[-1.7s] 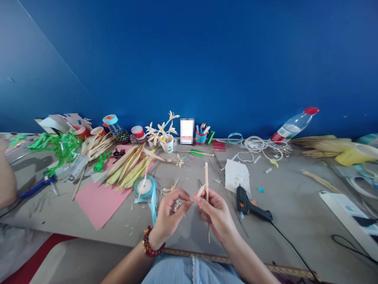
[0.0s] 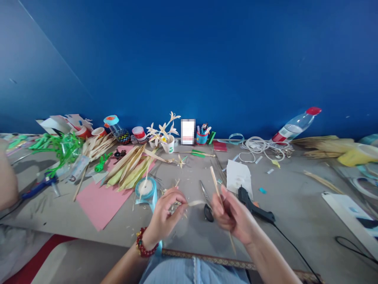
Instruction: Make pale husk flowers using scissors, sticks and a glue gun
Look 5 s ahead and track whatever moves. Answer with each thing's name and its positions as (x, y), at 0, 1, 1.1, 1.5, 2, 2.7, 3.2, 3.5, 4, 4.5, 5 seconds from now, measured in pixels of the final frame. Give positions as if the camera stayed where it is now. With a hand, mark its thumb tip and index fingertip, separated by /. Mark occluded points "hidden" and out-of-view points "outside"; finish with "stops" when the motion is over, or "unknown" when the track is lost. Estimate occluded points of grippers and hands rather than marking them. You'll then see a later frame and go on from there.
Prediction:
wooden stick: (223, 207) (210, 204) (210, 204) (204, 207) (241, 204) (226, 198) (217, 207) (207, 212) (211, 207) stops
pale husk strip: (197, 203) (200, 195) (199, 194) (201, 198) (192, 199) (197, 203) (198, 188) (194, 190) (192, 186) (200, 189) (205, 197)
left hand: (186, 204)/(187, 207) (194, 198)/(196, 200) (193, 197)/(194, 201) (193, 203)/(196, 207) (188, 202)/(186, 208) (192, 206)/(191, 211) (185, 194)/(188, 188) (196, 195)/(197, 197) (194, 193)/(195, 198) (194, 199)/(196, 202) (197, 204)/(201, 205)
right hand: (221, 188)/(222, 208) (201, 194)/(203, 200) (200, 197)/(201, 204) (198, 201)/(207, 221) (232, 189)/(233, 213) (218, 190)/(215, 202) (211, 191)/(212, 195) (203, 196)/(205, 200) (207, 192)/(200, 202) (207, 199)/(206, 214) (202, 201)/(206, 220)

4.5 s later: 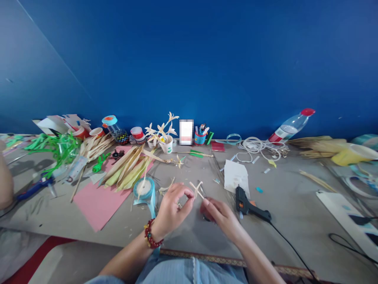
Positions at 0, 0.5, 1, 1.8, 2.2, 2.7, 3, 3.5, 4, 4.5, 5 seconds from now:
wooden stick: (209, 205) (207, 207) (210, 215) (210, 215) (212, 212) (219, 188) (217, 179) stops
black-handled scissors: (206, 204) (206, 204) (206, 204) (206, 204) (206, 204) (206, 204) (206, 204) (207, 202) (204, 203) (216, 208) (216, 207)
pale husk strip: (197, 189) (203, 197) (198, 208) (201, 206) (200, 207) (197, 190) (192, 185) (190, 184) (194, 185) (204, 192) (204, 191)
left hand: (192, 198)/(194, 201) (195, 203)/(198, 204) (197, 209)/(193, 214) (200, 208)/(198, 212) (197, 209)/(194, 213) (192, 197)/(191, 199) (188, 193)/(188, 193) (188, 192)/(190, 195) (193, 194)/(195, 198) (202, 201)/(204, 207) (204, 200)/(205, 206)
right hand: (204, 198)/(204, 214) (200, 200)/(204, 219) (204, 201)/(214, 228) (200, 204)/(211, 228) (206, 202)/(217, 227) (219, 183)/(214, 180) (213, 187)/(213, 191) (214, 211)/(216, 209) (212, 220)/(212, 221) (217, 232)/(215, 231) (214, 232)/(214, 231)

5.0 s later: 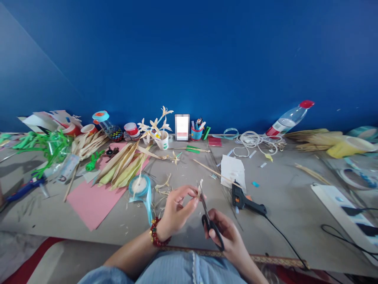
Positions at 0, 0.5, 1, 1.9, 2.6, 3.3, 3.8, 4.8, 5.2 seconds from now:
black-handled scissors: (207, 215) (206, 215) (207, 216) hidden hidden (189, 221) (186, 215) (189, 209) (192, 209)
pale husk strip: (200, 189) (200, 188) (200, 189) (199, 202) (197, 204) (186, 187) (185, 184) stops
left hand: (199, 197)/(200, 203) (199, 197)/(202, 203) (200, 198)/(201, 204) (198, 205)/(198, 212) (198, 205)/(195, 209) (184, 188)/(182, 194) (184, 184)/(182, 190) (186, 184)/(185, 190) (187, 184)/(187, 191)
right hand: (209, 230)/(210, 227) (209, 229)/(209, 228) (211, 230)/(210, 229) (205, 208)/(209, 199) (197, 201)/(204, 193) (201, 225)/(198, 221) (191, 222)/(193, 218) (189, 216)/(196, 217) (191, 215)/(198, 219)

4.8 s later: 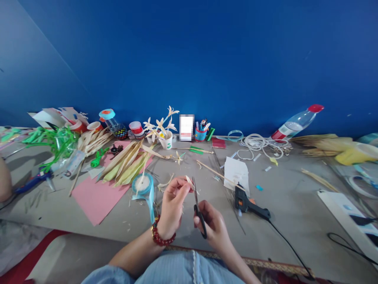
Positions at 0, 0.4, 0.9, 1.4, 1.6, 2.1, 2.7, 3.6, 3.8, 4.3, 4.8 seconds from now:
black-handled scissors: (197, 207) (198, 207) (217, 195) (217, 192) (218, 191) (200, 209) (200, 208) (207, 205) (227, 194) (224, 196) (219, 200)
pale husk strip: (190, 183) (191, 182) (196, 189) (198, 198) (200, 202) (195, 189) (196, 188) (199, 193) (202, 198) (199, 203) (195, 203)
left hand: (190, 184)/(189, 190) (191, 184)/(191, 191) (195, 189)/(195, 194) (190, 190)/(193, 185) (198, 200)/(196, 205) (193, 191)/(193, 197) (194, 191)/(195, 196) (197, 193)/(198, 198) (199, 198)/(199, 204) (186, 187)/(191, 185) (192, 195)/(190, 199)
right hand: (192, 216)/(199, 218) (194, 215)/(201, 219) (200, 200)/(206, 195) (203, 202)/(209, 194) (203, 200)/(210, 192) (196, 220)/(198, 219) (192, 216)/(200, 219) (201, 210)/(207, 215) (210, 202)/(214, 199) (207, 204)/(213, 198) (201, 209)/(210, 199)

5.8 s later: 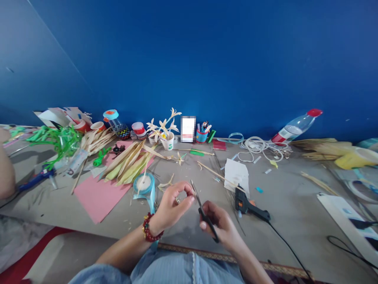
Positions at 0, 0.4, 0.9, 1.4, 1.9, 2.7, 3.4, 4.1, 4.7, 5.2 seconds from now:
black-handled scissors: (201, 210) (201, 209) (202, 209) (207, 202) (211, 203) (208, 208) stops
pale husk strip: (194, 195) (194, 194) (194, 194) (191, 170) stops
pale husk strip: (169, 182) (169, 182) (169, 182) hidden hidden (168, 182) (194, 193) (196, 190) (286, 199) (201, 192)
left hand: (192, 196)/(193, 199) (192, 196)/(192, 199) (193, 196)/(193, 200) (188, 171)/(188, 174) (193, 169)/(193, 164) (165, 185)/(164, 187) (191, 201)/(188, 201) (187, 176)/(194, 170) (176, 160)/(179, 158) (181, 185)/(188, 182)
right hand: (199, 225)/(206, 220) (197, 224)/(207, 222) (198, 221)/(208, 221) (199, 206)/(208, 211) (200, 207)/(209, 211) (210, 213)/(216, 213) (204, 208)/(206, 212) (196, 190)/(199, 194) (286, 195)/(283, 200) (205, 190)/(207, 195)

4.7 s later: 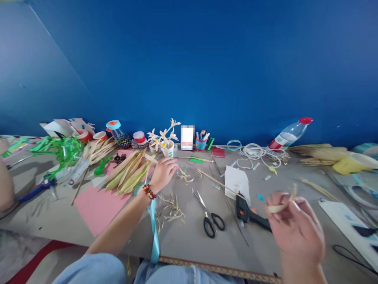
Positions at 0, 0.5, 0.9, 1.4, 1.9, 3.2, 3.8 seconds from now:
pale husk strip: (282, 205) (202, 200) (197, 197) (198, 198) (195, 197) (198, 195) (203, 195)
left hand: (177, 168)/(180, 166) (182, 193)/(188, 190) (194, 206)/(192, 209) (195, 206)/(195, 210) (195, 206)/(194, 209) (195, 203)/(196, 202) (200, 203)/(200, 204)
right hand: (283, 201)/(281, 206) (205, 197)/(207, 203) (199, 193)/(201, 199) (200, 195)/(203, 201) (204, 207)/(205, 212) (206, 231)/(207, 232) (207, 229)/(209, 234)

